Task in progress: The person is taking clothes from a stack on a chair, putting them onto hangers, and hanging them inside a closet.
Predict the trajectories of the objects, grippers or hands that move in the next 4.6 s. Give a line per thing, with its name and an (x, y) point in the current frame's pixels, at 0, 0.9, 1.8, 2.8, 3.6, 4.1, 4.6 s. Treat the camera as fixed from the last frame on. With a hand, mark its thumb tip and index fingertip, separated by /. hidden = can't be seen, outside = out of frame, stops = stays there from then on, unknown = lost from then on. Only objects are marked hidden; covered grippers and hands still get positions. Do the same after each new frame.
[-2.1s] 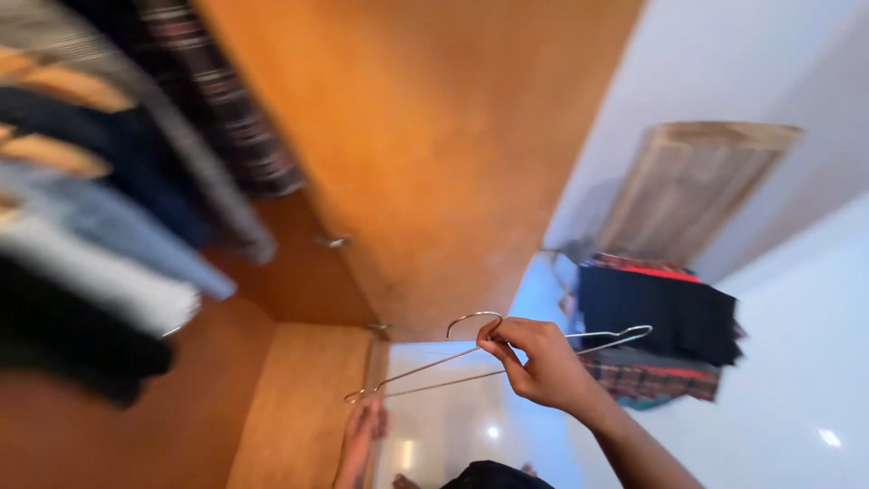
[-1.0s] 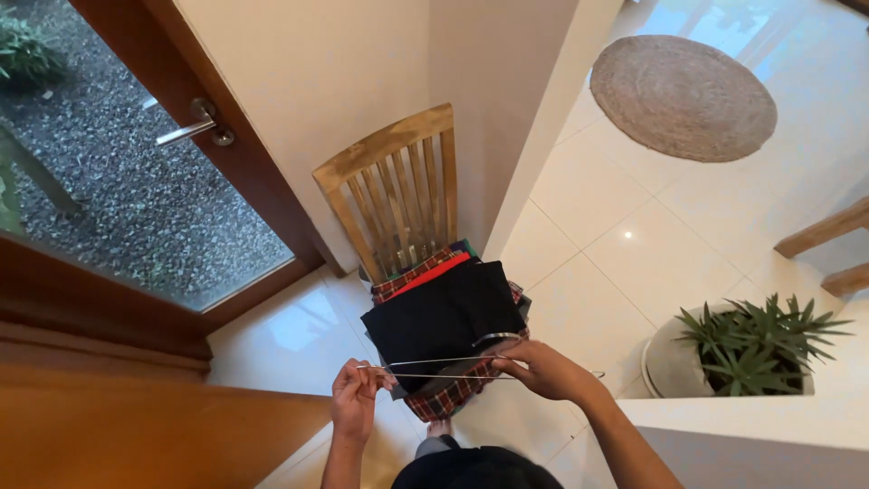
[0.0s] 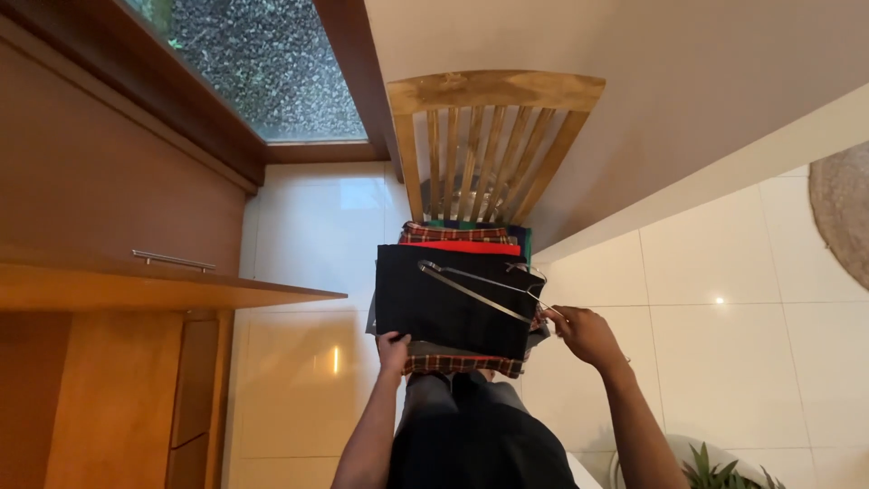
silver wire hanger: (492, 292) (488, 254) (484, 293) (512, 262) (585, 235) (509, 223) (472, 324)
black pleated skirt: (455, 299) (451, 296) (452, 299) (487, 296) (515, 292) (496, 302) (491, 329)
left hand: (412, 322)/(399, 321) (408, 295)/(407, 286) (400, 290)/(401, 285) (493, 314)/(498, 308) (522, 319)/(524, 309) (460, 300)/(463, 290) (422, 270)/(426, 260)
right hand: (541, 311)/(554, 333) (521, 294)/(530, 318) (515, 338)/(519, 364) (479, 374)/(530, 361) (513, 346)/(552, 313) (520, 307)/(535, 309) (546, 346)/(561, 355)

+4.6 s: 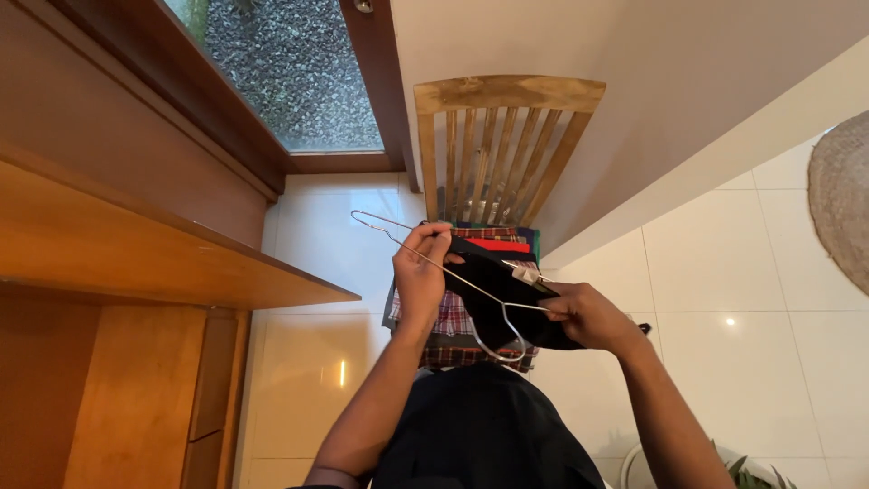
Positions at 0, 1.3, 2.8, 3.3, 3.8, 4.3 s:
silver wire hanger: (489, 292) (506, 292) (482, 315) (490, 282) (496, 243) (497, 223)
black pleated skirt: (505, 299) (511, 308) (481, 250) (436, 279) (469, 270) (476, 263)
left hand: (447, 235)/(450, 228) (494, 286)/(506, 273) (433, 189)/(451, 186) (410, 260)/(405, 231) (459, 253)/(457, 248) (451, 226)/(449, 235)
right hand: (556, 312)/(570, 316) (531, 300)/(561, 299) (516, 302)/(523, 311) (532, 277)/(532, 282) (542, 244)/(545, 255) (543, 238)/(551, 245)

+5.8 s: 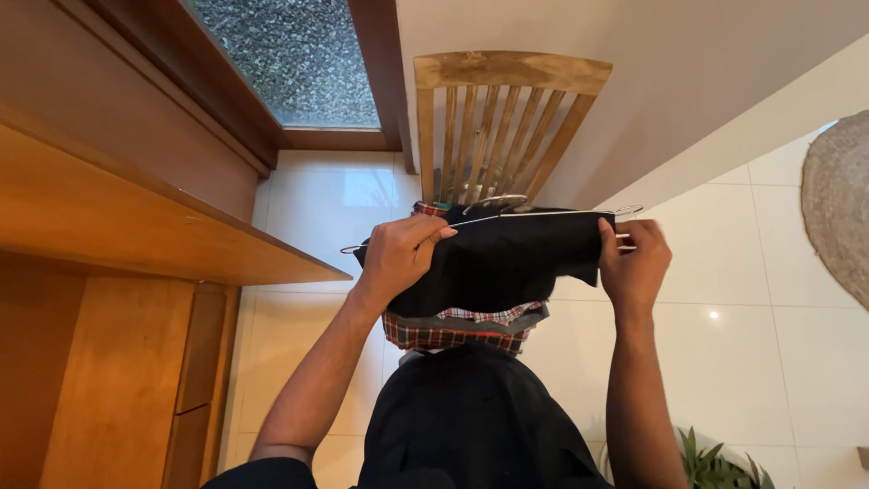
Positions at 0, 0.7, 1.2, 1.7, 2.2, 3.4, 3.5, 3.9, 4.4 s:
silver wire hanger: (497, 216) (484, 195) (484, 183) (502, 208) (562, 184) (541, 139) stops
black pleated skirt: (489, 258) (495, 264) (500, 259) (495, 277) (503, 252) (521, 235) (525, 234) (523, 236) (494, 236)
left hand: (450, 223)/(450, 230) (438, 189)/(427, 200) (442, 185)/(406, 187) (458, 203)/(422, 223) (430, 205)/(383, 210) (430, 205)/(396, 175) (427, 209)/(396, 186) (427, 208)/(424, 177) (420, 194)/(407, 200)
right hand: (599, 226)/(608, 232) (581, 249)/(582, 240) (581, 236)/(591, 239) (582, 247)/(599, 254) (628, 218)/(641, 231) (647, 147)/(654, 156) (647, 138)/(662, 148) (638, 143)/(644, 148) (652, 131)/(651, 142)

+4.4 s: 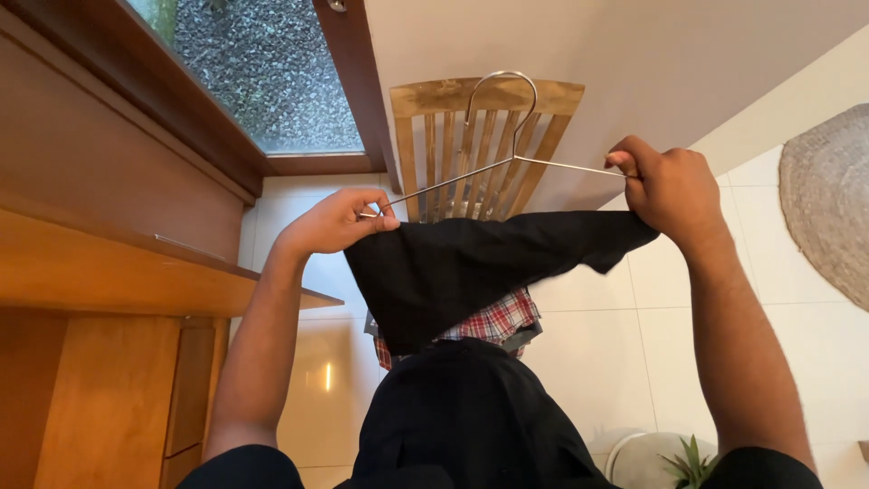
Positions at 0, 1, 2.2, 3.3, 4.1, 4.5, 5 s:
silver wire hanger: (511, 166) (516, 180) (489, 160) (475, 132) (476, 145) (482, 118) (489, 141)
black pleated skirt: (475, 265) (508, 272) (462, 245) (472, 224) (460, 201) (466, 214) (476, 239)
left hand: (398, 228)/(386, 235) (391, 240)/(373, 229) (345, 183)/(295, 195) (338, 175)/(318, 187) (342, 175)/(302, 178) (344, 175)/(296, 171) (337, 181)/(310, 192)
right hand: (622, 153)/(622, 163) (630, 188)/(617, 195) (578, 256)/(587, 215) (574, 201)/(624, 187) (595, 198)/(609, 175) (595, 200)/(616, 175) (616, 214)/(639, 197)

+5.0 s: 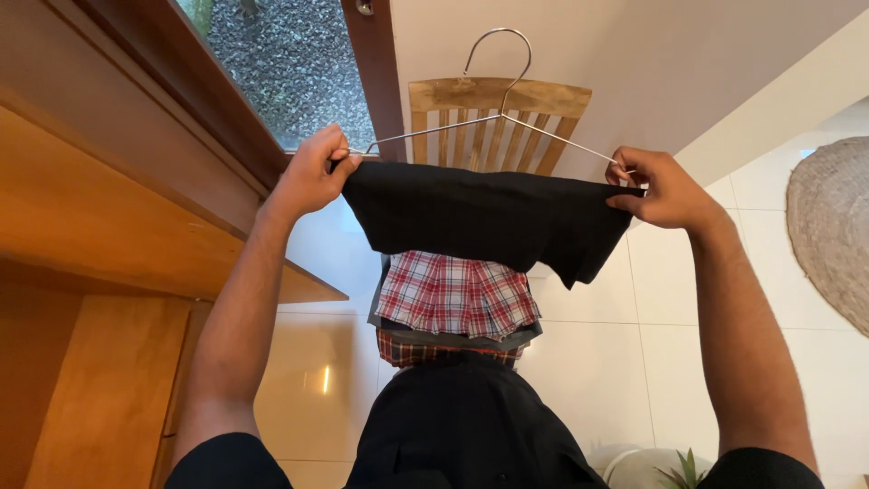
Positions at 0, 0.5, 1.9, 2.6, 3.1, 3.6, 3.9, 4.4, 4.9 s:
silver wire hanger: (498, 125) (483, 149) (191, 296) outside hidden hidden hidden hidden hidden
black pleated skirt: (482, 217) (483, 233) (255, 389) (134, 488) outside outside outside outside outside
left hand: (356, 156)/(331, 163) (346, 188)/(328, 197) (85, 435)/(45, 449) outside outside unknown
right hand: (615, 202)/(636, 185) (605, 207)/(623, 192) (374, 255)/(380, 259) (264, 315)/(269, 338) outside unknown

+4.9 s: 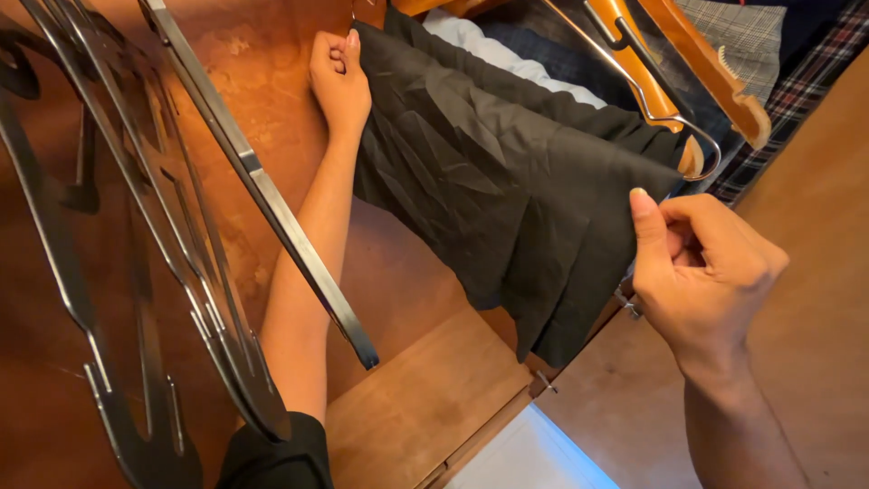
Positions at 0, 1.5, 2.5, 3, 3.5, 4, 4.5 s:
black pleated skirt: (509, 190) (521, 187) (526, 191) (528, 186) (524, 190) (526, 189) (512, 182)
left hand: (350, 32)/(349, 57) (354, 17)/(358, 41) (364, 61)/(362, 89) (381, 151)/(381, 164) (388, 178)/(385, 194) (386, 194)/(380, 208) (387, 198)/(384, 208)
right hand: (644, 189)/(657, 233) (701, 154)/(712, 211) (673, 201)/(689, 249) (642, 238)/(664, 270) (610, 275)/(641, 299) (633, 287)/(643, 328) (614, 306)/(636, 342)

